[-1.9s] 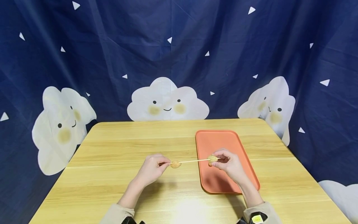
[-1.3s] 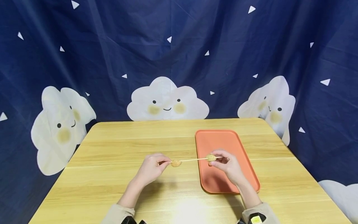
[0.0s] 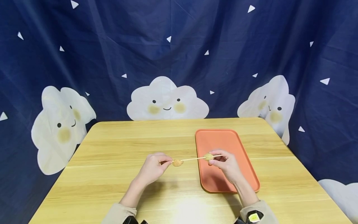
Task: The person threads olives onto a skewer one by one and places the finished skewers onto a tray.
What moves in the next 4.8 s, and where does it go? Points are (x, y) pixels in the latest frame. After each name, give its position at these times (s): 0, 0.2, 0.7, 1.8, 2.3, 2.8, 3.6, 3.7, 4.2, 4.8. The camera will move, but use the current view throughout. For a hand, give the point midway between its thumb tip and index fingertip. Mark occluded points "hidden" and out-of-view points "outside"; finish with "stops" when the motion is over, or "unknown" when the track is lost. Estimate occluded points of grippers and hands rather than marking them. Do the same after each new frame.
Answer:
pale yellow-green olive: (209, 157) (208, 157) (206, 158) (201, 158) (200, 158) (198, 158) (195, 159) (195, 159) (194, 160) (186, 160)
right hand: (209, 159) (208, 159) (206, 160) (201, 160) (199, 160) (198, 160) (195, 161) (195, 162) (193, 163) (210, 157)

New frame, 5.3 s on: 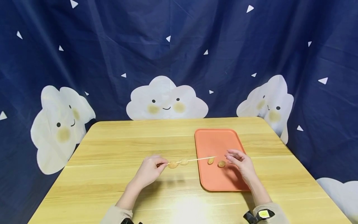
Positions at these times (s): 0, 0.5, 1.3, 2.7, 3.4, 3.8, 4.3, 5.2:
yellow olive: (222, 164) (222, 164) (221, 164) (219, 158) (218, 158) (216, 158) (213, 158) (209, 158)
right hand: (227, 155) (224, 160) (220, 165) (219, 158) (216, 159) (214, 159) (211, 159) (208, 160)

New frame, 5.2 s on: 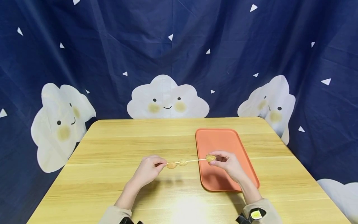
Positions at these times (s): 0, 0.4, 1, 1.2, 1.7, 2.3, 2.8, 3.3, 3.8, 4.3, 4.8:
pale yellow-green olive: (183, 163) (184, 163) (185, 163) (185, 163) (186, 163) (186, 163) (188, 163) stops
yellow olive: (211, 158) (211, 159) (211, 158) (210, 159) (208, 160) (205, 159) (206, 160) (206, 159) stops
left hand: (166, 166) (167, 166) (168, 166) (168, 166) (169, 166) (169, 166) (170, 165) (171, 165) stops
right hand: (209, 160) (209, 160) (209, 160) (208, 161) (205, 161) (204, 161) (206, 162) (206, 162) (205, 163) stops

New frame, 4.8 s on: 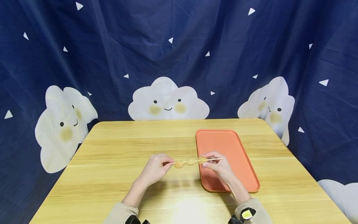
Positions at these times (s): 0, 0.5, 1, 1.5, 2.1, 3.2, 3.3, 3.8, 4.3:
wooden skewer with olives: (191, 161) (192, 161) (192, 162) (189, 161) (184, 161) stops
pale yellow-green olive: (190, 163) (191, 163) (191, 163) (187, 162) (182, 163) stops
yellow olive: (203, 160) (202, 160) (201, 162) (196, 159) (191, 160) stops
left hand: (174, 165) (174, 165) (175, 166) (171, 165) (165, 166) stops
right hand: (202, 163) (202, 163) (201, 164) (209, 161) (221, 156) (212, 159) (212, 159) (211, 162) (210, 162)

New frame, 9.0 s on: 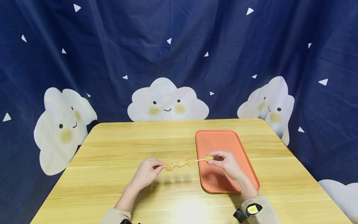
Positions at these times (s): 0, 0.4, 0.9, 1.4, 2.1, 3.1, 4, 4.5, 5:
wooden skewer with olives: (182, 163) (183, 163) (183, 163) (183, 163) (186, 164) (185, 165) (187, 170) (192, 171) (192, 173)
pale yellow-green olive: (180, 164) (181, 164) (181, 164) (181, 164) (184, 166) (182, 167) (185, 171) (190, 173) (192, 173)
yellow olive: (190, 162) (190, 162) (191, 162) (190, 163) (193, 163) (191, 165) (194, 167) (198, 167) (199, 167)
left hand: (164, 168) (164, 168) (165, 168) (165, 168) (167, 168) (166, 171) (166, 179) (172, 184) (177, 189)

